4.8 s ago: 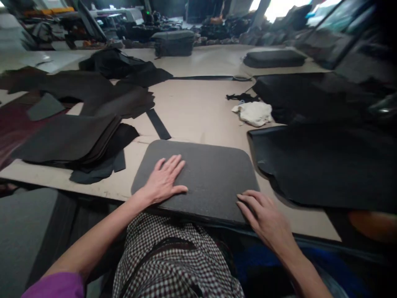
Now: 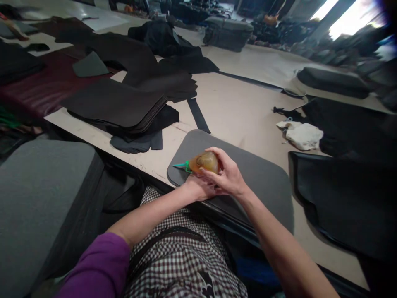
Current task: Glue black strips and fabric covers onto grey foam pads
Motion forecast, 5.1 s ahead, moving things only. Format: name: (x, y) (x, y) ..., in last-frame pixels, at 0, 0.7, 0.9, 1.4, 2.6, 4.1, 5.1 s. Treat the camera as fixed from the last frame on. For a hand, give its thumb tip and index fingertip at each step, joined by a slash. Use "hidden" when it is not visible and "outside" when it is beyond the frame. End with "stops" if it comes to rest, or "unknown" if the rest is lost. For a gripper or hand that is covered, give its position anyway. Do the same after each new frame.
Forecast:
glue bottle with green nozzle: (204, 163) (219, 133) (224, 131) (240, 128) (341, 181) (261, 206) outside
right hand: (202, 170)/(206, 152) (214, 134)/(223, 125) (219, 131)/(229, 123) (237, 129)/(243, 122) (330, 178)/(345, 172) (251, 206)/(258, 189) outside

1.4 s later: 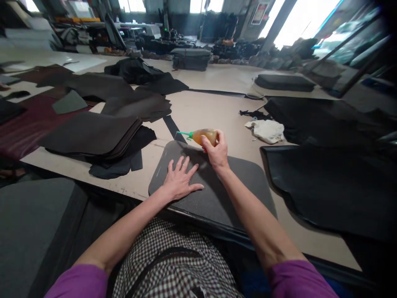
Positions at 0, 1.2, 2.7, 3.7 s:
glue bottle with green nozzle: (204, 137) (297, 167) (227, 208) (369, 248)
right hand: (201, 138)/(208, 131) (287, 167)/(298, 159) (219, 208)/(225, 190) (376, 251)/(377, 240)

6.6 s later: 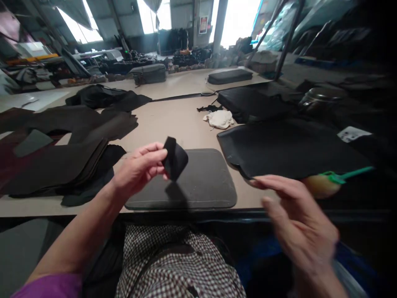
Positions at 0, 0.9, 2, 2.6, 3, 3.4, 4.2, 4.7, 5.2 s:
black strip: (175, 159) (212, 228) (195, 244) (189, 228) (195, 219) (201, 190) (204, 176) (202, 175) (200, 176)
black strip: hidden (190, 208) (112, 138) (106, 143) stops
left hand: (167, 152)/(168, 156) (182, 195)/(178, 199) (81, 126)/(77, 135) (98, 140)/(88, 141) (189, 196)/(186, 203) (192, 157)/(189, 160) (196, 149)/(195, 149) (199, 152)/(196, 153) (199, 155)/(196, 153)

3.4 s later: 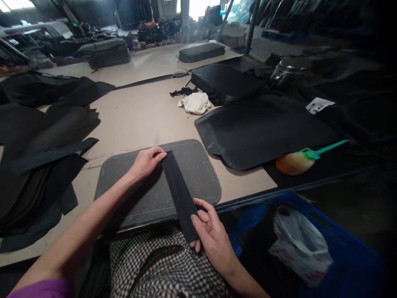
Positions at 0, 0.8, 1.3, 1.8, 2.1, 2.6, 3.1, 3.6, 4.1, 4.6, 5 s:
black strip: (181, 195) (184, 176) (182, 175) (180, 176) (181, 177) (181, 177) (179, 176) stops
black strip: (53, 155) (53, 155) (53, 155) (53, 155) (53, 155) (53, 155) (44, 156) (64, 146) (143, 221) (144, 246) (143, 237)
left hand: (167, 155)/(165, 159) (173, 143)/(172, 143) (176, 147)/(174, 147) (176, 149)/(174, 148) (177, 151)/(175, 149) (177, 153)/(175, 151) (95, 151)/(96, 144) (35, 150)/(41, 156) (103, 279)/(131, 258) (118, 249)/(123, 240) (109, 247)/(122, 238)
right hand: (194, 215)/(193, 202) (193, 196)/(193, 191) (190, 201)/(192, 199) (189, 204)/(188, 202) (188, 205)/(188, 203) (189, 207)/(188, 204) (192, 213)/(190, 199) (169, 220)/(166, 207) (151, 201)/(145, 199) (112, 274)/(117, 257) (123, 255)/(127, 249)

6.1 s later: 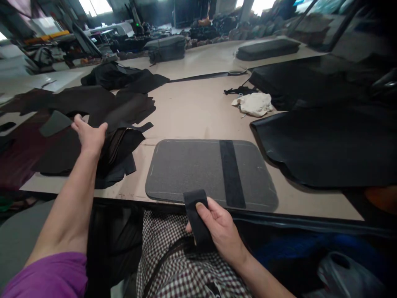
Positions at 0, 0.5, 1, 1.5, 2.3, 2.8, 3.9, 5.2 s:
black strip: (199, 219) (186, 195) (181, 168) (179, 168) (179, 168) (178, 169) (175, 172) (175, 172)
black fabric cover: (329, 147) (329, 147) (329, 147) (329, 147) (329, 147) (329, 147) (329, 147) (338, 142)
left hand: (107, 107)/(110, 113) (185, 168)/(181, 173) (181, 140)/(178, 142) (182, 141)/(180, 141) (182, 140)/(182, 141) (182, 148)/(180, 146) (181, 152)/(181, 147) (288, 130)/(272, 128)
right hand: (197, 203)/(190, 207) (186, 190)/(185, 185) (181, 185)/(181, 184) (177, 185)/(176, 184) (175, 187)/(176, 185) (171, 193)/(172, 193) (302, 211)/(290, 214) (319, 185)/(310, 178)

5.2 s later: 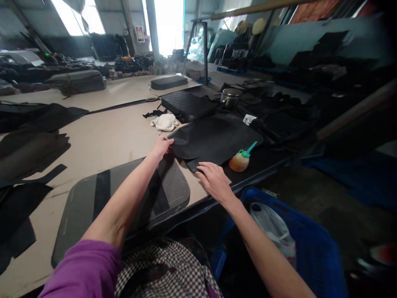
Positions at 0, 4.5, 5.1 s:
black fabric cover: (211, 139) (145, 192) (148, 191)
left hand: (178, 141)/(169, 141) (71, 223)/(60, 210) (89, 204)/(91, 193)
right hand: (199, 174)/(197, 170) (181, 188)/(184, 177) (172, 180)/(170, 171)

